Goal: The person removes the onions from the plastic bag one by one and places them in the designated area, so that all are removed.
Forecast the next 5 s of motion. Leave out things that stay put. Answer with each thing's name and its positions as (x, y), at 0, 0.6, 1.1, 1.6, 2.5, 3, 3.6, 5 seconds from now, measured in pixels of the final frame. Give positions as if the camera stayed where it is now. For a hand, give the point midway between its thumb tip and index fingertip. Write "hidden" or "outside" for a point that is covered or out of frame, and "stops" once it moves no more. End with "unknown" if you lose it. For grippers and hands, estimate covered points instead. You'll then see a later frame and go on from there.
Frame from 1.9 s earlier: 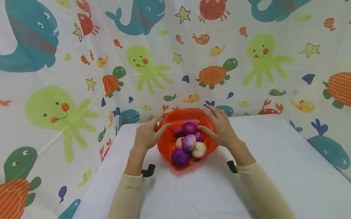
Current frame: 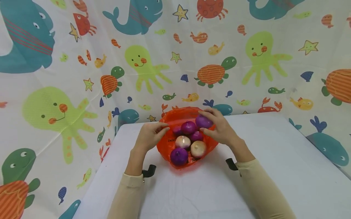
light purple onion: (204, 122) (253, 113) (263, 123) (267, 127) (267, 126) (270, 126) stops
right hand: (197, 122) (248, 110) (262, 121) (266, 125) (266, 124) (269, 120) (237, 103) (187, 139)

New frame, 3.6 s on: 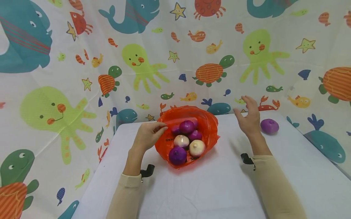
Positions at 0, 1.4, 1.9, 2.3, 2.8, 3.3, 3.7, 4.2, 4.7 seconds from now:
white onion: (197, 148) (197, 148) (197, 148) (196, 148) (195, 149) (194, 150) (194, 150) (193, 147) (194, 136)
right hand: (236, 102) (186, 138) (185, 143) (186, 147) (187, 151) (187, 153) (188, 153) (187, 149) (188, 139)

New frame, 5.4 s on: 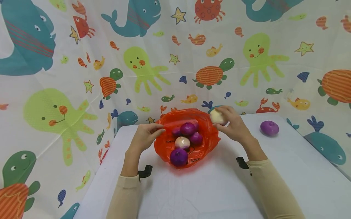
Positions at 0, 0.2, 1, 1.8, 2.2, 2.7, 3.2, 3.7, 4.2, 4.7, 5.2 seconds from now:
white onion: (218, 117) (221, 115) (237, 115) (247, 119) (248, 121) (249, 124) (249, 126) (251, 129) (253, 129) stops
right hand: (211, 118) (215, 115) (233, 114) (244, 118) (246, 120) (246, 123) (247, 125) (249, 127) (253, 127) (253, 127) (244, 118)

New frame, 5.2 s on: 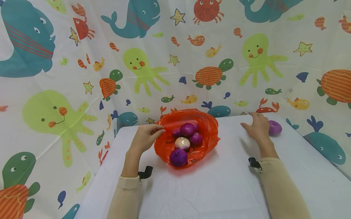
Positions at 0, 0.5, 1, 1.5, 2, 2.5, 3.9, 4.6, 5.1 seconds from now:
right hand: (243, 118) (228, 110) (214, 114) (197, 124) (187, 133) (178, 145) (171, 160) (172, 161) (172, 156)

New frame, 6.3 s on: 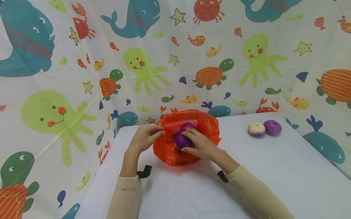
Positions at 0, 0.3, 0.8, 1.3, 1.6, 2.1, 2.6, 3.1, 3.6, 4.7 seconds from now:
dark purple onion: (184, 142) (185, 139) (190, 133) (196, 128) (200, 125) (207, 121) (215, 117) (223, 116) (232, 115) (240, 123)
right hand: (178, 144) (180, 140) (184, 135) (191, 129) (195, 126) (202, 121) (210, 118) (218, 115) (228, 114) (237, 121)

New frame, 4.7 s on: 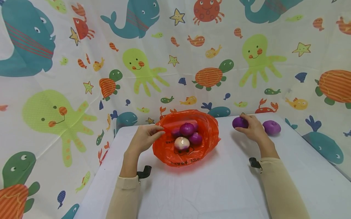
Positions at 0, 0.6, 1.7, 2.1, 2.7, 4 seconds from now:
right hand: (236, 122) (236, 126) (236, 129) (237, 129) (235, 126) (219, 116)

